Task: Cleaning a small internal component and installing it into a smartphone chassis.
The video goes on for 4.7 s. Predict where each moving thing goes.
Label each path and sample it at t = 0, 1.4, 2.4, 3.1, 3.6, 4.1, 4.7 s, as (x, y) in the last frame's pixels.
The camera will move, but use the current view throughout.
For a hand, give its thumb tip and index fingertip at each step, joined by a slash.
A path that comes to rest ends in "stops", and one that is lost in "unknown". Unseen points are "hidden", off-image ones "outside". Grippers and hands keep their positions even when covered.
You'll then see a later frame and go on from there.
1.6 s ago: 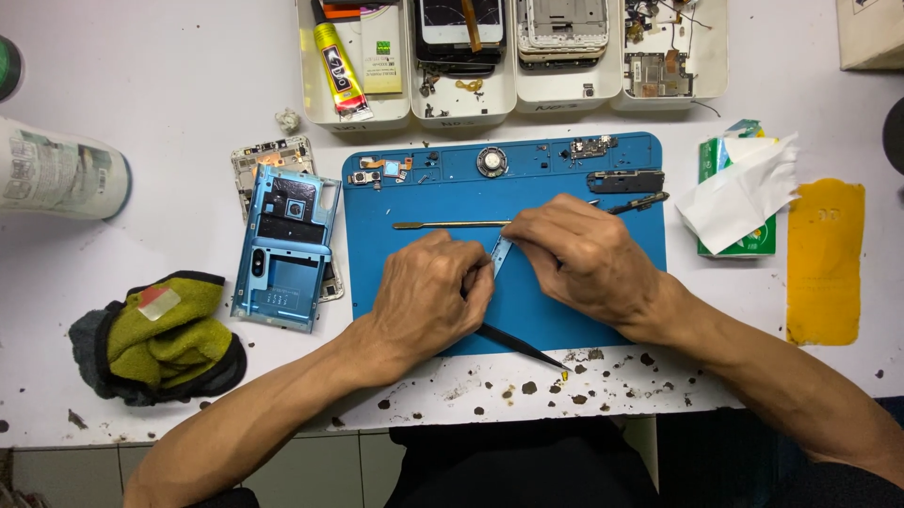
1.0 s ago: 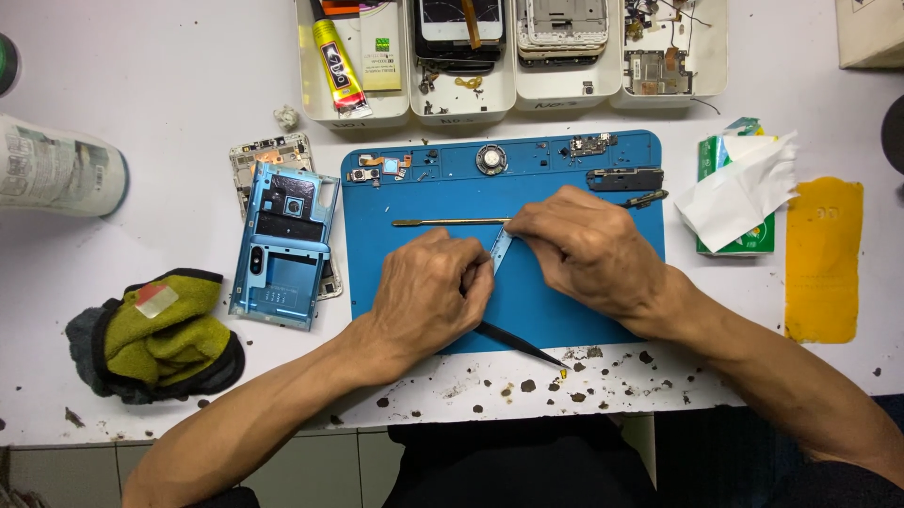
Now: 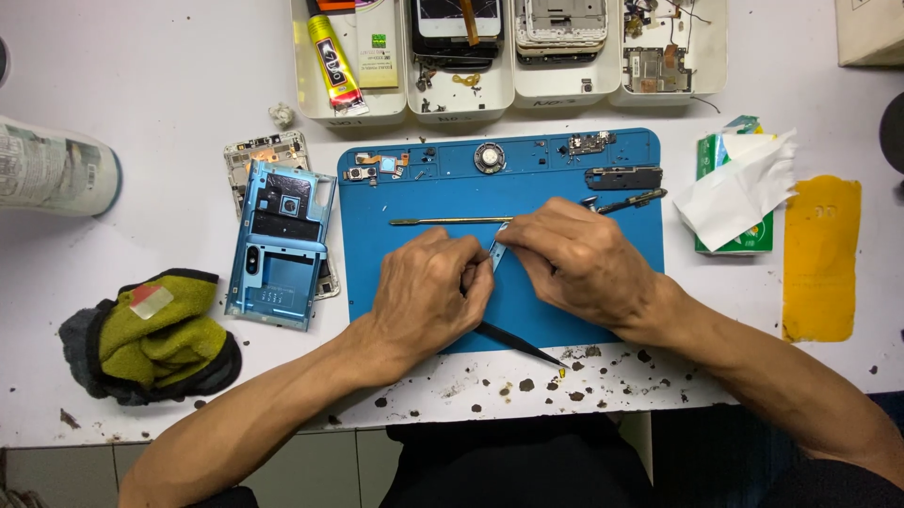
right hand: (513, 237)/(497, 242) (514, 231)/(507, 224) (506, 238)/(501, 237) (508, 234)/(508, 234) (510, 231)/(512, 230) (506, 234)/(511, 236) (509, 226)/(511, 225)

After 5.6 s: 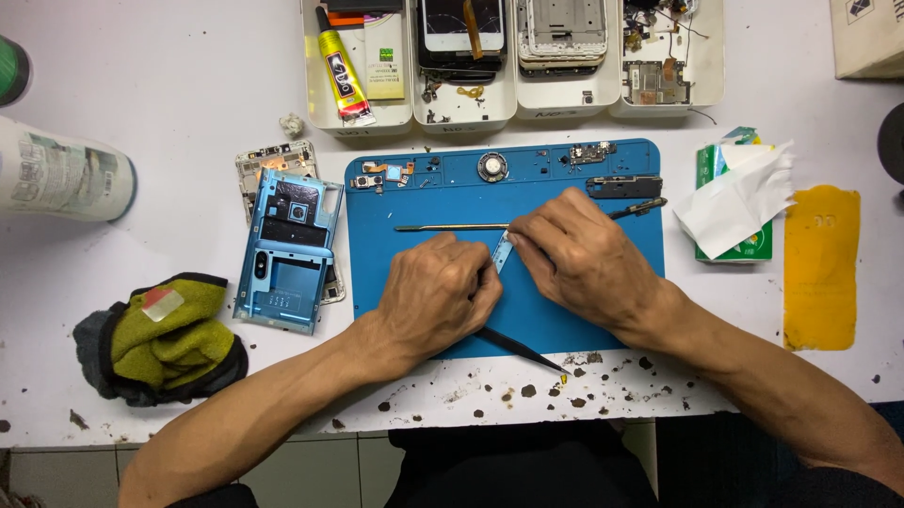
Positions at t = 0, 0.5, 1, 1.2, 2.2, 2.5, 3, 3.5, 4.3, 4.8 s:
small white tissue wad: (507, 234) (509, 235) (506, 243) (574, 180) hidden hidden hidden hidden (540, 235) hidden
right hand: (511, 232)/(510, 230) (513, 233)/(511, 229) (509, 245)/(505, 240) (586, 182)/(578, 172) (513, 242)/(505, 243) (505, 252)/(497, 248) (512, 247)/(516, 250) (513, 239)/(514, 243) (527, 236)/(517, 230) (520, 243)/(506, 244)

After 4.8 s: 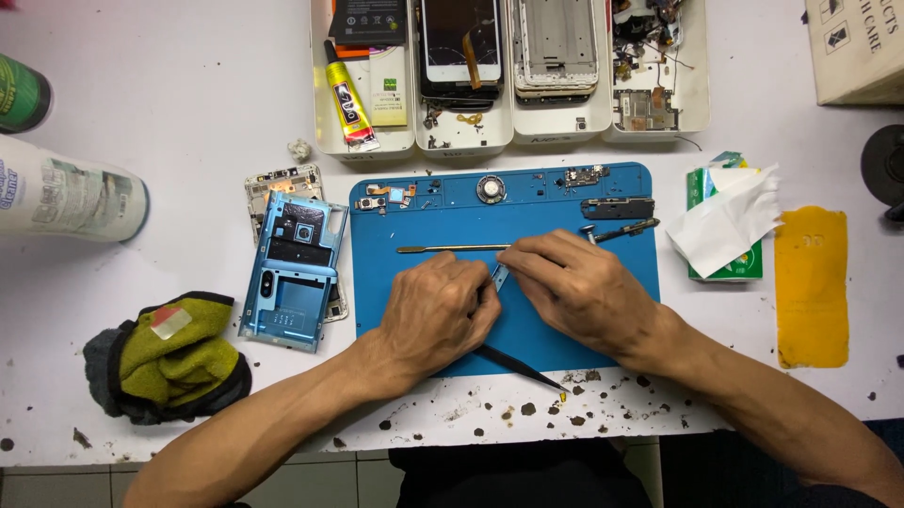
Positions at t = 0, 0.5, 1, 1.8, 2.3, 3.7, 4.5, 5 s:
left hand: (487, 283)/(479, 294) (487, 282)/(477, 296) (486, 282)/(478, 296) (485, 283)/(478, 297) (485, 283)/(476, 298) (530, 367)/(491, 305) (528, 361)/(492, 305) (528, 359)/(493, 306)

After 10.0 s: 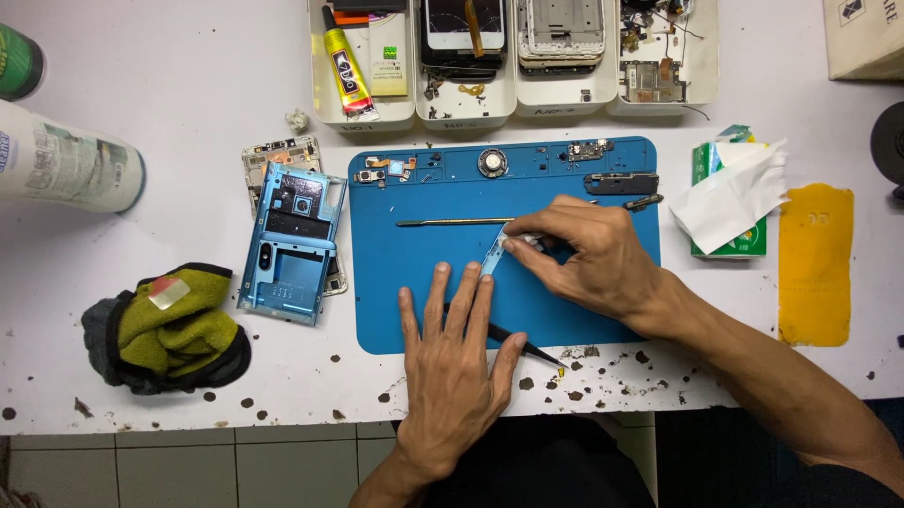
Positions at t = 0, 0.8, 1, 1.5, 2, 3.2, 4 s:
small white tissue wad: (517, 241) hidden hidden hidden (538, 217) (502, 232) (567, 191)
right hand: (506, 245)/(505, 228) (498, 250)/(508, 246) (493, 262)/(501, 257) (499, 245)/(509, 243) (537, 218)/(540, 209) (503, 239)/(509, 234) (563, 192)/(562, 191)

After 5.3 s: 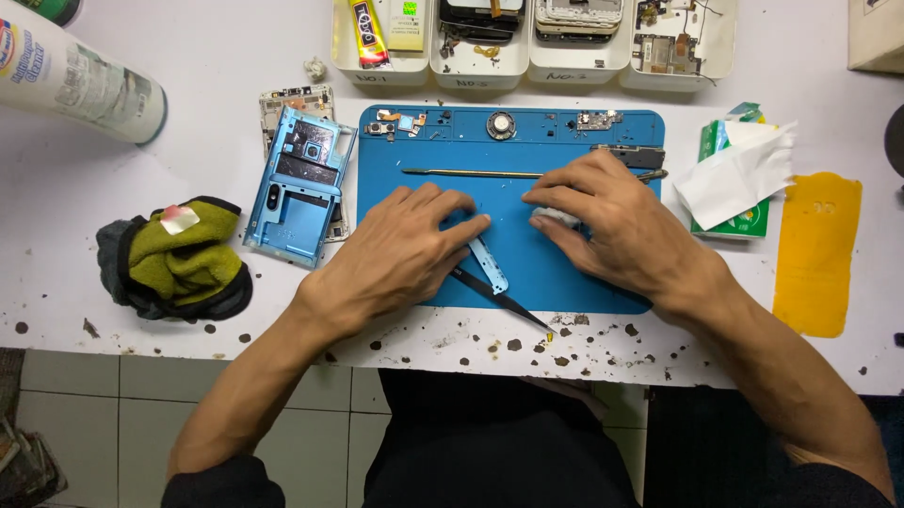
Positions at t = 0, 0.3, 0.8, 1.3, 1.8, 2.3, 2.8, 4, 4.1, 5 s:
light blue phone frame strip: (484, 260) (495, 239) (489, 231) (489, 231) (490, 231) (491, 226) (486, 226) (475, 222) stops
small white tissue wad: (552, 216) (546, 210) (544, 192) (544, 192) (544, 192) (544, 192) (544, 192) (550, 206) (549, 206) (475, 241)
left hand: (463, 246)/(481, 226) (471, 223)/(459, 223) (428, 182)/(433, 183) (444, 238)/(455, 208) (454, 234)/(458, 216) (456, 217)/(448, 221) (449, 190)/(453, 223) (466, 208)/(478, 175) (462, 203)/(475, 171) (465, 211)/(474, 190)
right hand: (535, 216)/(530, 202) (548, 207)/(541, 196) (527, 249)/(523, 228) (540, 252)/(533, 218) (527, 249)/(523, 228) (528, 226)/(528, 222) (519, 234)/(524, 243) (552, 197)/(537, 192) (548, 194)/(532, 189) (493, 242)/(475, 247)

